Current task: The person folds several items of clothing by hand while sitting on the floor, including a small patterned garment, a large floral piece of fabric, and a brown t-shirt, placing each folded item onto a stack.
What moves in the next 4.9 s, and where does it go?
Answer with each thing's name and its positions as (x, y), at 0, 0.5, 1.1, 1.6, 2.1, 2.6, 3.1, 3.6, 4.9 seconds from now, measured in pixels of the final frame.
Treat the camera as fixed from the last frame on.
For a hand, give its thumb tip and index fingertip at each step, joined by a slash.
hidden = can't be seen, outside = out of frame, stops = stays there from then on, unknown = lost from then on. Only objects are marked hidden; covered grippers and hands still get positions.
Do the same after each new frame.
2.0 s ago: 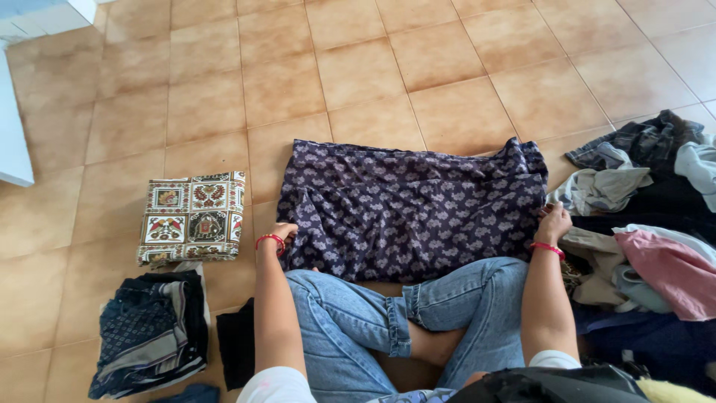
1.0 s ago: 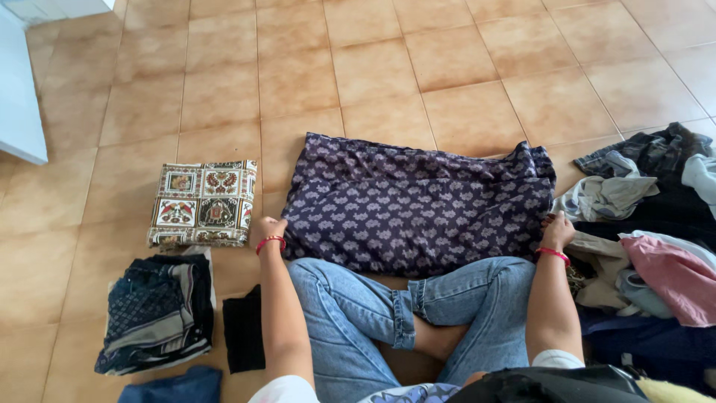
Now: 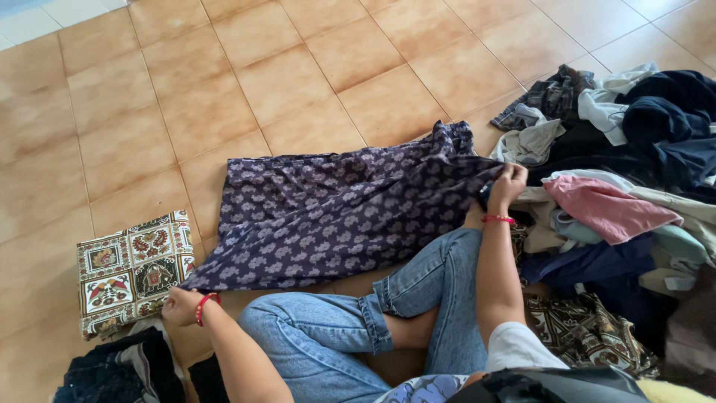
purple patterned garment: (347, 215) (340, 212) (338, 211) (336, 214) (337, 220) (335, 223) (334, 221) (326, 225) (326, 228)
left hand: (168, 288)/(177, 289) (168, 288)/(177, 283) (178, 282)/(186, 278) (174, 284)/(185, 282) (166, 288)/(168, 290) (173, 285)/(174, 288) (181, 282)/(187, 283) (215, 257)/(231, 259) (235, 259)/(234, 264)
right hand: (504, 158)/(502, 161) (474, 166)/(485, 166) (456, 175)/(457, 171) (479, 159)/(479, 160) (477, 178)/(477, 174) (457, 197)/(454, 196) (444, 204)/(444, 205) (426, 194)/(423, 189) (416, 211)/(417, 205)

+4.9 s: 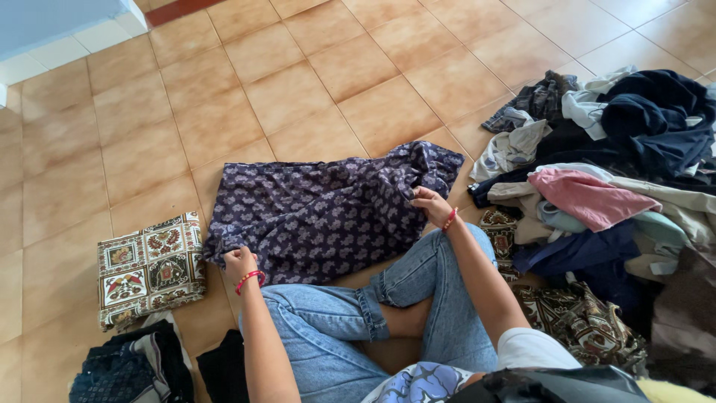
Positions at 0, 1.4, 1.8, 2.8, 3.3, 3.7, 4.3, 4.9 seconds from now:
purple patterned garment: (327, 217) (342, 260) (361, 253) (367, 257) (386, 248) (377, 254) (379, 242) (355, 144)
left hand: (242, 246)/(241, 251) (172, 311)/(174, 308) (249, 278)/(243, 279) (175, 322)/(171, 320) (182, 350)/(185, 348) (215, 339)/(219, 341) (186, 247)/(195, 249) outside
right hand: (410, 201)/(411, 195) (496, 242)/(490, 235) (485, 256)/(481, 248) (557, 209)/(551, 209) (633, 182)/(615, 181) (591, 201)/(563, 190) (554, 165)/(541, 163) outside/(631, 5)

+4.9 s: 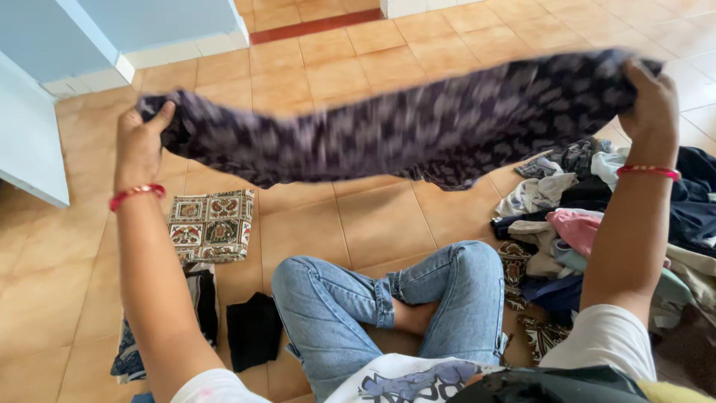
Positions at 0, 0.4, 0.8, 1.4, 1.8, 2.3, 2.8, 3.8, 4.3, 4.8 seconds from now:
purple patterned garment: (397, 132) (390, 145) (392, 164) (381, 133) (366, 74) (375, 166) (369, 151) (369, 151) (369, 175) (379, 177)
left hand: (151, 97)/(156, 95) (90, 110)/(104, 109) (16, 123)/(32, 106) (164, 68)/(171, 65) (165, 110)/(169, 106) (259, 227)/(259, 233) (236, 197)/(235, 200) (163, 180)/(173, 183) (49, 186)/(61, 171) (180, 117)/(182, 117)
right hand: (657, 59)/(641, 63) outside/(698, 59) (693, 25)/(671, 32) (593, 28)/(575, 25) (589, 43)/(580, 40) (510, 186)/(509, 197) (518, 168)/(518, 168) (577, 127)/(567, 139) (707, 83)/(685, 78) (608, 61)/(586, 59)

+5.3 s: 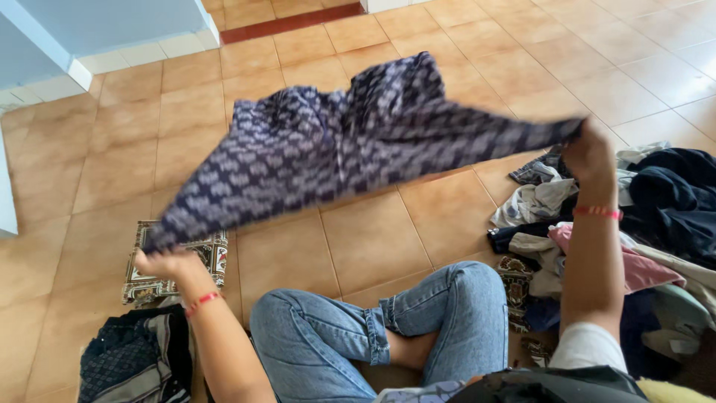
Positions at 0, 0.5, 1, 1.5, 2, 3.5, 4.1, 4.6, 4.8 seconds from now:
purple patterned garment: (347, 143) (348, 196) (315, 198) (344, 196) (369, 203) (374, 186) (375, 195) (372, 224) (371, 222)
left hand: (137, 248)/(149, 235) (224, 260)/(235, 258) (241, 251)/(250, 249) (237, 266)/(246, 254) (223, 283)/(233, 280) (252, 222)/(239, 222) (248, 256)/(225, 263) (213, 282)/(205, 287) (205, 264)/(194, 261)
right hand: (578, 122)/(571, 123) (480, 172)/(476, 174) (299, 253)/(298, 241) (465, 173)/(472, 176) (513, 214)/(516, 220) (507, 184)/(512, 187) (497, 209)/(518, 212) (539, 222)/(554, 222) (542, 211)/(552, 210)

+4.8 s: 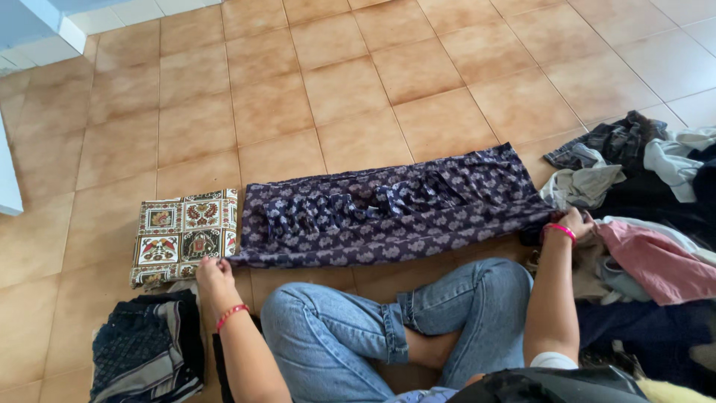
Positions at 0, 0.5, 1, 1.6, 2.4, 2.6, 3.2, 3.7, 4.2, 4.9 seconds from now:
purple patterned garment: (386, 213) (380, 194) (382, 195) (415, 211) (357, 215) (353, 211) (347, 217) (341, 217) (342, 217) (384, 236)
left hand: (215, 253)/(204, 250) (231, 182)/(215, 183) (301, 203)/(290, 192) (394, 250)/(391, 232) (344, 202)/(337, 200) (316, 208)/(311, 200) (310, 216)/(309, 192) (283, 227)/(275, 199) (363, 220)/(353, 202) (420, 257)/(414, 238)
right hand: (572, 203)/(583, 202) (529, 141)/(538, 138) (525, 188)/(527, 198) (570, 171)/(561, 165) (432, 200)/(435, 189) (429, 199)/(434, 189) (412, 218)/(426, 193) (408, 222)/(421, 193) (404, 214)/(413, 200) (389, 219)/(397, 200)

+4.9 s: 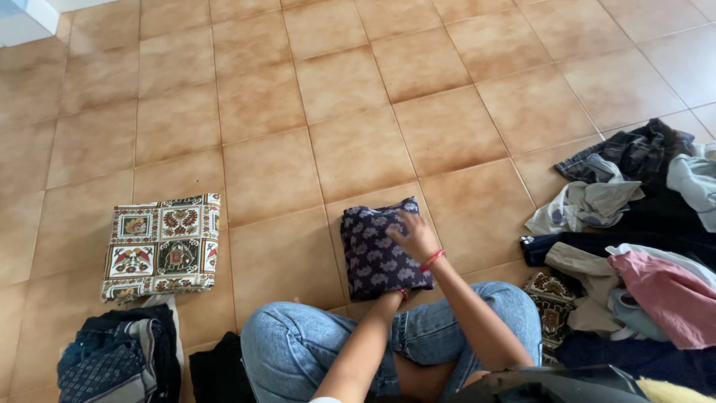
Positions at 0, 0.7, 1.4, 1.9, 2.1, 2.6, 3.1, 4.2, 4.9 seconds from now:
purple patterned garment: (383, 249) (377, 245) (382, 249) (337, 300) (294, 320) (270, 341) (260, 339) outside (94, 382)
left hand: (421, 269)/(415, 249) (405, 306)/(403, 302) (369, 269)/(363, 248) (324, 289)/(329, 269) (280, 319)/(291, 296) (198, 361)/(190, 336) (275, 349)/(241, 332) outside outside/(77, 402)
right hand: (388, 232)/(398, 211) (368, 255)/(374, 227) (405, 254)/(406, 247) (291, 350)/(295, 302) (277, 376)/(278, 327) (252, 350)/(248, 322) (282, 314)/(297, 281) (199, 368)/(192, 354) (214, 365)/(206, 355)

